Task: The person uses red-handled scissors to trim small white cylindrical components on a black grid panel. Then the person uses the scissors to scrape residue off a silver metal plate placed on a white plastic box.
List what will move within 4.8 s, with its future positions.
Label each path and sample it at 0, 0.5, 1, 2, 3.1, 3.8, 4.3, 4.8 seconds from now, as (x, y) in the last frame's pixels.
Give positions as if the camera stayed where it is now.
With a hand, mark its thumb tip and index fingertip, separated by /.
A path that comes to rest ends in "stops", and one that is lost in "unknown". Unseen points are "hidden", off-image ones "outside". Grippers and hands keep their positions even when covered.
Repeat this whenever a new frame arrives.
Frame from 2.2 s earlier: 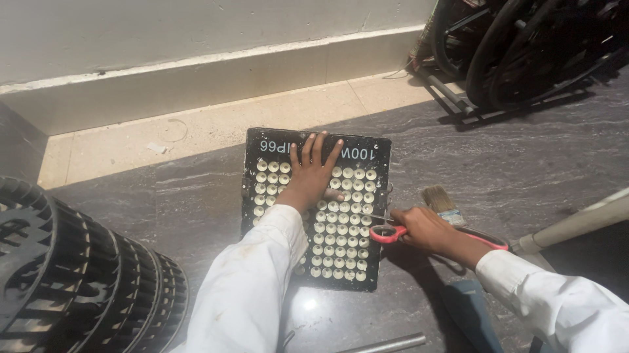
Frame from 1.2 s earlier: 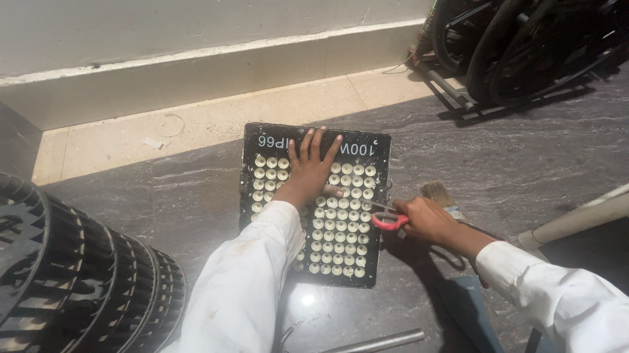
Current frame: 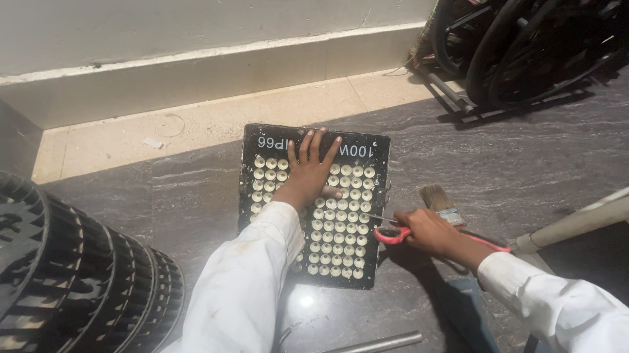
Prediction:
red-handled scissors: (409, 230) (406, 229) (407, 236) (405, 221) (406, 226) (405, 229) (407, 218) (406, 232)
left hand: (341, 199)/(338, 138) (342, 200)/(339, 138) (341, 199)/(333, 127) stops

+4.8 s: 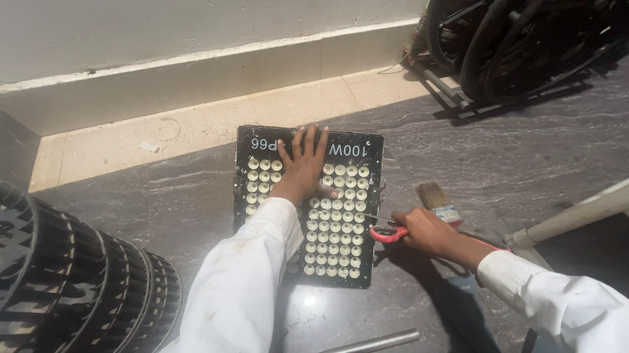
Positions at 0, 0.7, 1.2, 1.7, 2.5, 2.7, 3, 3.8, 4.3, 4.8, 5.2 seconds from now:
red-handled scissors: (405, 229) (404, 230) (395, 214) (382, 221) (385, 227) (383, 220) (386, 215) (381, 217) (383, 214) (369, 235) (371, 230)
right hand: (404, 230)/(401, 223) (403, 227)/(399, 222) (395, 225)/(392, 219) (382, 225)/(374, 217) (385, 228)/(375, 217) (382, 224)/(380, 218) (387, 222)/(382, 215) (384, 219)/(379, 210) (384, 225)/(378, 215) (361, 235)/(360, 224) (364, 231)/(364, 220)

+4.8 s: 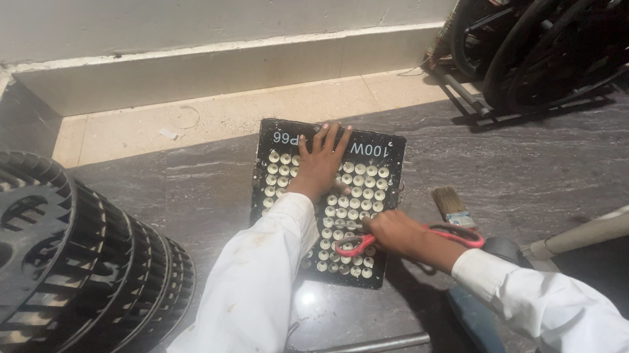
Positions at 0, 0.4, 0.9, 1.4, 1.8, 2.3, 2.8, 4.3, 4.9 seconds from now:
red-handled scissors: (378, 236) (380, 232) (385, 223) (380, 232) (382, 222) (380, 233) (383, 225) (381, 221) (380, 246)
right hand: (370, 235)/(370, 224) (373, 232)/(374, 221) (381, 225)/(382, 219) (375, 230)/(372, 216) (374, 225)/(377, 218) (376, 229)/(377, 220) (377, 226)/(379, 220) (376, 229)/(381, 221) (374, 243)/(373, 234)

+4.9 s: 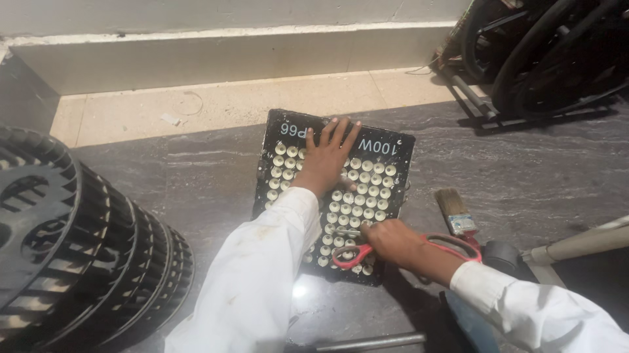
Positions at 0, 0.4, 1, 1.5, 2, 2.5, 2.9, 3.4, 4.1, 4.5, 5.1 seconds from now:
red-handled scissors: (378, 244) (377, 250) (373, 262) (368, 252) (371, 232) (369, 236) (369, 241) (368, 260) (372, 234) (374, 227) (380, 247)
black LED floodlight panel: (330, 196) (332, 193) (332, 190) (335, 190) (336, 191) (337, 191) (337, 192) (339, 190) (363, 181) stops
left hand: (353, 194)/(358, 122) (341, 179)/(324, 114) (304, 185)/(250, 160) (305, 186)/(252, 162) (305, 186)/(255, 164) (305, 187)/(257, 164) (305, 187)/(256, 166) (310, 187)/(253, 166) (339, 185)/(283, 162) (334, 192)/(287, 166) (330, 189)/(279, 162)
right hand: (372, 241)/(371, 231) (374, 243)/(371, 234) (365, 254)/(363, 247) (360, 237)/(359, 229) (372, 237)/(364, 220) (365, 231)/(357, 220) (361, 236)/(347, 225) (353, 250)/(352, 238) (372, 235)/(372, 223) (367, 239)/(369, 219) (368, 248)/(368, 236)

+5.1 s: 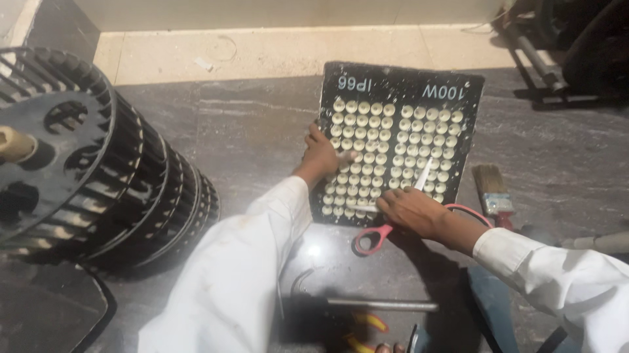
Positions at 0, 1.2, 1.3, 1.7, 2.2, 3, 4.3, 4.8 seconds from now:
red-handled scissors: (403, 218) (397, 236) stops
red-handled screwdriver: (280, 299) (319, 190) (338, 178) (379, 170) (394, 165) (386, 168) (449, 271) (449, 271)
claw hammer with steel handle: (362, 304) (362, 304) (362, 304) (362, 304) (362, 304) (362, 304) (355, 298) (358, 281)
left hand: (358, 154)/(309, 121) (334, 160)/(326, 151) (345, 148)/(333, 141) (360, 82)/(336, 89) (354, 170)/(308, 123) (340, 187)/(307, 144) (326, 177)/(320, 134) (361, 223)/(369, 210)
right hand: (390, 218)/(392, 206) (324, 187)/(333, 163) (332, 182)/(344, 158) (361, 173)/(366, 161) (380, 163)/(384, 154) (374, 171)/(379, 162) (371, 322)/(366, 304) (422, 289)/(400, 278)

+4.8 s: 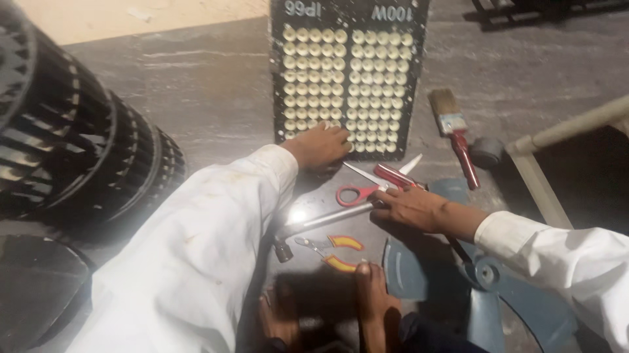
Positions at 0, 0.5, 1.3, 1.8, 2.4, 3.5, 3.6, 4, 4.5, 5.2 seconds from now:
paintbrush with red handle: (454, 129) (454, 129) (455, 130) (453, 134) (449, 135) (324, 112) (340, 40) (337, 117) (392, 77) (397, 141)
left hand: (333, 168)/(339, 154) (393, 220)/(403, 209) (371, 160)/(361, 151) (294, 74)/(265, 55) (273, 84)/(270, 87) (248, 65)/(250, 72) (244, 63)/(247, 70) (258, 55)/(262, 66) (258, 57)/(265, 73) (255, 68)/(257, 81)
right hand: (395, 219)/(375, 213) (434, 283)/(414, 245) (449, 210)/(455, 183) (429, 162)/(457, 148) (439, 140)/(451, 150) (348, 112)/(346, 105) (351, 63)/(358, 61) (364, 114)/(357, 110) (404, 94)/(414, 88) (411, 136)/(406, 131)

